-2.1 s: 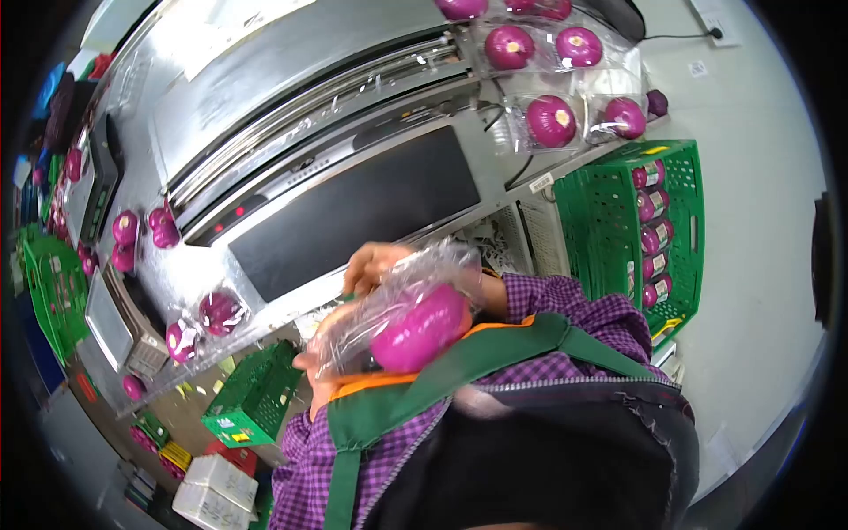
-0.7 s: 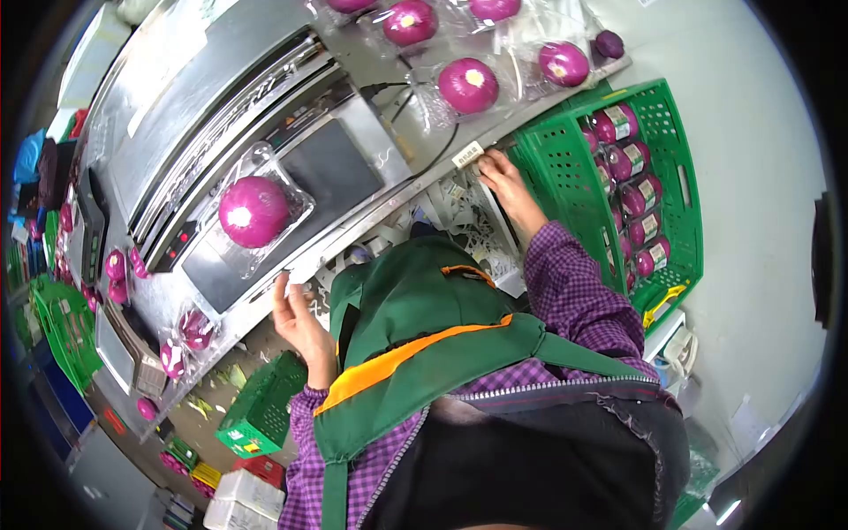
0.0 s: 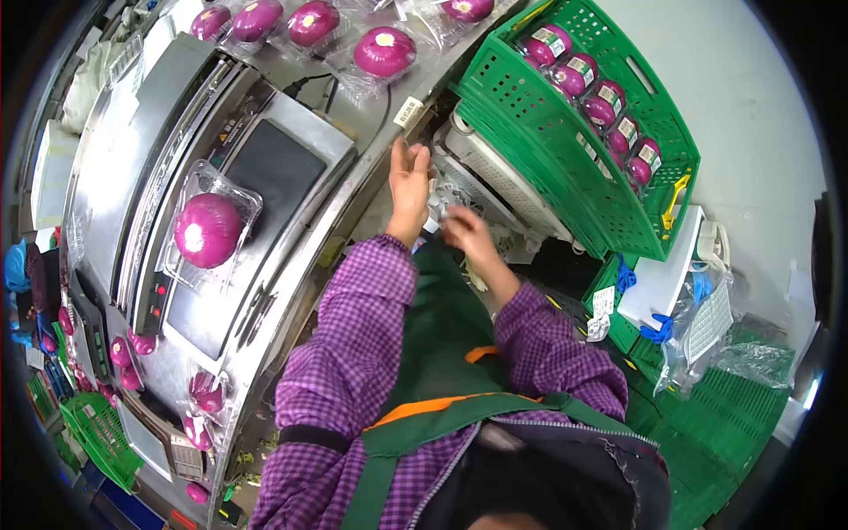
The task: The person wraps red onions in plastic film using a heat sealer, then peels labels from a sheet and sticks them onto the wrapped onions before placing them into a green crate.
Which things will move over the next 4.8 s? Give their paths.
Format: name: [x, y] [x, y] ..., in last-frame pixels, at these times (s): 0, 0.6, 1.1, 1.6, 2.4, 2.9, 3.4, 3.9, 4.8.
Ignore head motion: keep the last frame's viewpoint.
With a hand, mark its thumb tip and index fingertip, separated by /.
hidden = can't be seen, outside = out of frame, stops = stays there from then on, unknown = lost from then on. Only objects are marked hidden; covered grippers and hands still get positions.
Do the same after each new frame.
strip of labels on backing paper: hidden hidden hidden hidden [454, 336] [407, 437] [362, 457] [416, 416] [347, 444]
green and white label: [411, 114] [417, 117] [483, 239] [472, 251] [426, 247] [409, 342] [397, 249] [329, 256] [332, 402]
left hand: [426, 150]/[403, 137] [419, 121]/[415, 128] [479, 237]/[467, 235] [431, 191]/[432, 182] [403, 368]/[403, 365] [307, 492]/[281, 460] outside [369, 499]/[358, 495] [355, 432]/[342, 419]
right hand: [448, 220]/[445, 210] [493, 260]/[487, 259] [491, 239]/[490, 240] [476, 256]/[473, 248] [459, 334]/[442, 261] [479, 403]/[418, 334] [456, 307]/[407, 241] [361, 265]/[343, 260] [330, 410]/[325, 404]

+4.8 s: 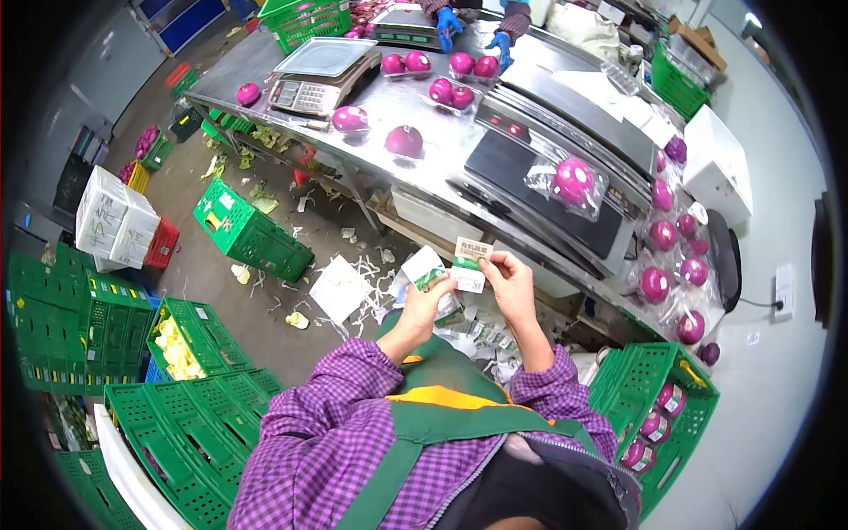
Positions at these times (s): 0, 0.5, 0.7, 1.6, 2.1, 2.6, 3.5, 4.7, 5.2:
strip of labels on backing paper: [427, 272] [345, 190] [330, 172] [338, 160] [434, 203] [429, 230] [379, 189] [393, 205] [433, 180]
green and white label: [470, 264] [374, 130] [356, 113] [350, 118] stops
green and white label: hidden hidden hidden hidden hidden [427, 234] [382, 199] [395, 137] [401, 138]
left hand: [453, 280]/[454, 270] [334, 170]/[346, 169] [321, 160]/[338, 158] [333, 151]/[334, 148] [402, 211]/[409, 207] [420, 194]/[439, 196] [369, 185]/[382, 189] [390, 192]/[404, 201] [428, 173]/[442, 177]
right hand: [483, 261]/[481, 257] [376, 119]/[376, 122] [359, 103]/[361, 106] [370, 145]/[369, 168] [443, 181]/[438, 186] [444, 232]/[440, 201] [386, 201]/[381, 194] [384, 126]/[390, 116] [446, 179]/[455, 181]

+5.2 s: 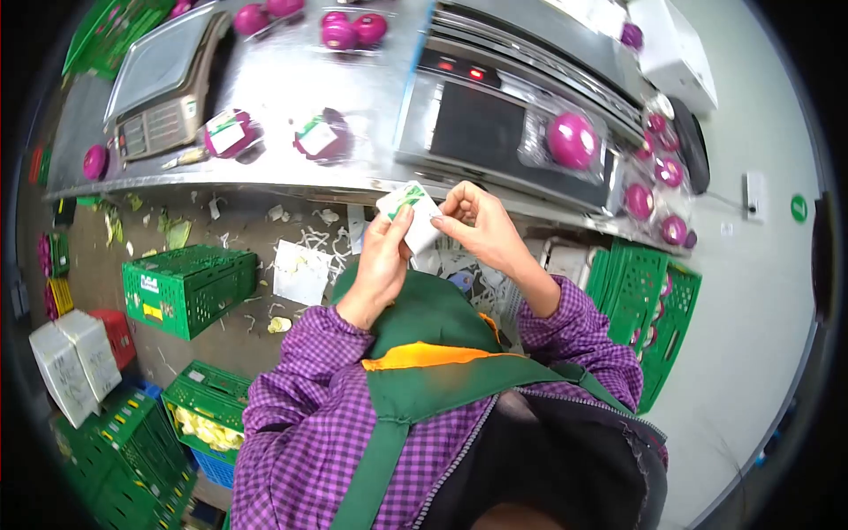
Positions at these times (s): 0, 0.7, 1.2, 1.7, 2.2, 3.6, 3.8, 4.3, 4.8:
strip of labels on backing paper: [413, 216] [544, 250] [526, 250] [594, 245] [651, 295] [671, 235] [677, 244] [645, 241] [648, 245]
green and white label: hidden hidden hidden hidden hidden [663, 248] [669, 254] [686, 250] [673, 231]
left hand: [400, 206]/[416, 196] [527, 221]/[538, 220] [529, 225]/[540, 233] [603, 232]/[605, 230] [656, 280]/[653, 286] [673, 207]/[672, 213] [680, 227]/[677, 233] [647, 213]/[646, 217] [649, 228]/[648, 233]
right hand: [436, 216]/[447, 210] [563, 281]/[565, 270] [592, 138]/[613, 116] [613, 259]/[615, 251] [649, 319]/[657, 309] [676, 260]/[677, 252] [680, 261]/[684, 249] [696, 249]/[699, 245] [675, 229]/[683, 215]

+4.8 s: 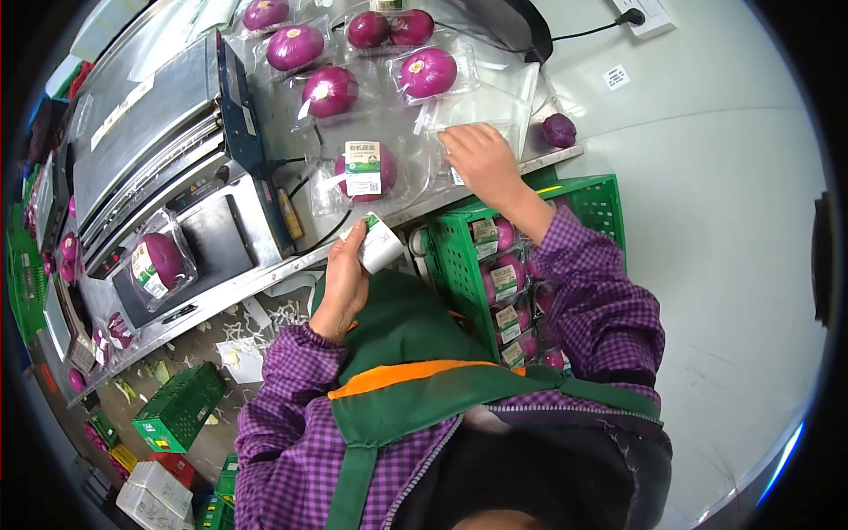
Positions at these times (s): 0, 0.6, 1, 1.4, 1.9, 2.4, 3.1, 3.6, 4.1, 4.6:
strip of labels on backing paper: [378, 244] [374, 233] [369, 220] [364, 216] [333, 180] [302, 188] [316, 224] [296, 178] [312, 173] [328, 190]
green and white label: hidden [386, 251] [400, 143] [412, 70] stops
green and white label: hidden hidden hidden hidden hidden [316, 201] [319, 88] stops
green and white label: hidden hidden hidden hidden hidden hidden hidden hidden [321, 187] [394, 18]
left hand: [356, 222]/[375, 220] [341, 186]/[363, 186] [341, 188]/[360, 187] [311, 190]/[330, 188] [298, 170]/[322, 163] [290, 165]/[321, 159] [279, 196]/[303, 195] [254, 143]/[287, 136] [298, 139]/[326, 138] [281, 151]/[302, 150]
right hand: [453, 163]/[448, 132] [412, 258]/[407, 234] [399, 223]/[392, 218] [412, 60]/[415, 43] [346, 160]/[350, 147] [327, 191]/[312, 174] [314, 80]/[318, 57] [319, 171]/[320, 158] [336, 170]/[324, 157] [388, 5]/outside

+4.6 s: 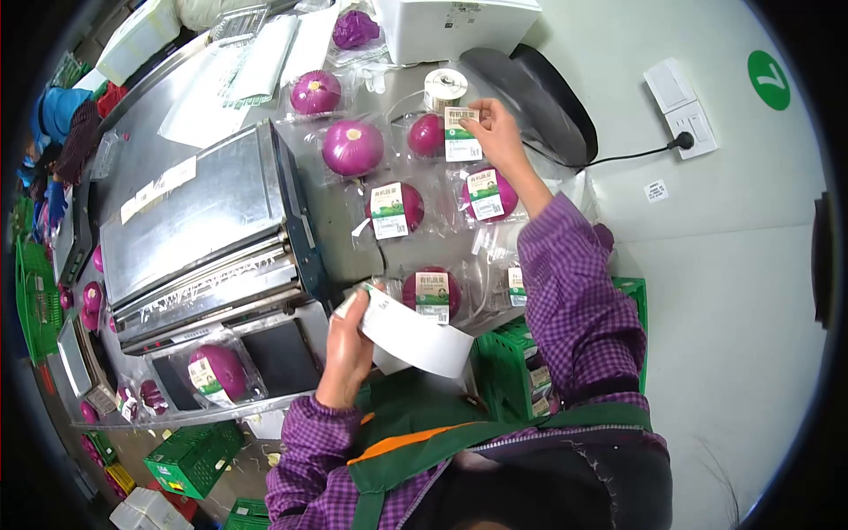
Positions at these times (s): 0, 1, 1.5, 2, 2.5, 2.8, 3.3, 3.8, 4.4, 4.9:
strip of labels on backing paper: [411, 335] [388, 323] [375, 316] [385, 351] [367, 325] [374, 320] [377, 322] [404, 344] [368, 322] [396, 345]
green and white label: hidden [404, 326] [370, 217] [348, 137] stops
green and white label: hidden hidden hidden hidden hidden [372, 327] [380, 342] [368, 185] [299, 87] [292, 95]
left hand: [362, 292]/[380, 288] [349, 275]/[372, 266] [350, 291]/[371, 283] [345, 312]/[366, 309] [345, 300]/[365, 295] [333, 274]/[360, 267] [348, 284]/[375, 277] [347, 295]/[370, 291] [357, 302]/[382, 305] [383, 330]/[403, 328]
right hand: [462, 123]/[469, 111] [438, 336]/[426, 315] [405, 323]/[394, 320] [347, 130]/[355, 113] [360, 187]/[365, 176] [416, 348]/[418, 334] [400, 328]/[380, 302] [398, 170]/[396, 160] [294, 64]/[303, 42] [364, 170]/[370, 175]

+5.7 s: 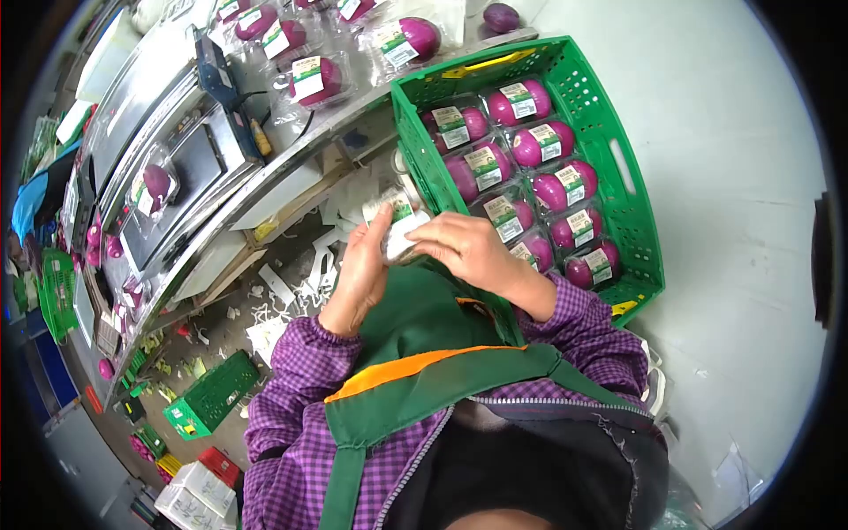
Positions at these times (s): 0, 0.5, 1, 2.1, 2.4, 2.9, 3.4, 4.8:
strip of labels on backing paper: [403, 228] [363, 279] [435, 326] [439, 342] [416, 291] [376, 260] [345, 230] [355, 129]
green and white label: hidden [532, 251] [587, 295] [540, 309] [537, 304] [527, 290] stops
left hand: [379, 204]/[405, 202] [315, 230]/[337, 225] [434, 313]/[443, 322] [437, 328]/[452, 335] [394, 274]/[415, 263] [373, 282]/[382, 279] [333, 228]/[344, 222] [350, 131]/[367, 131]
right hand: [422, 250]/[415, 233] [555, 223]/[557, 221] [588, 283]/[591, 270] [543, 329]/[543, 321] [492, 315]/[484, 318] [398, 254]/[393, 246] [364, 263]/[354, 233] [356, 164]/[368, 132]

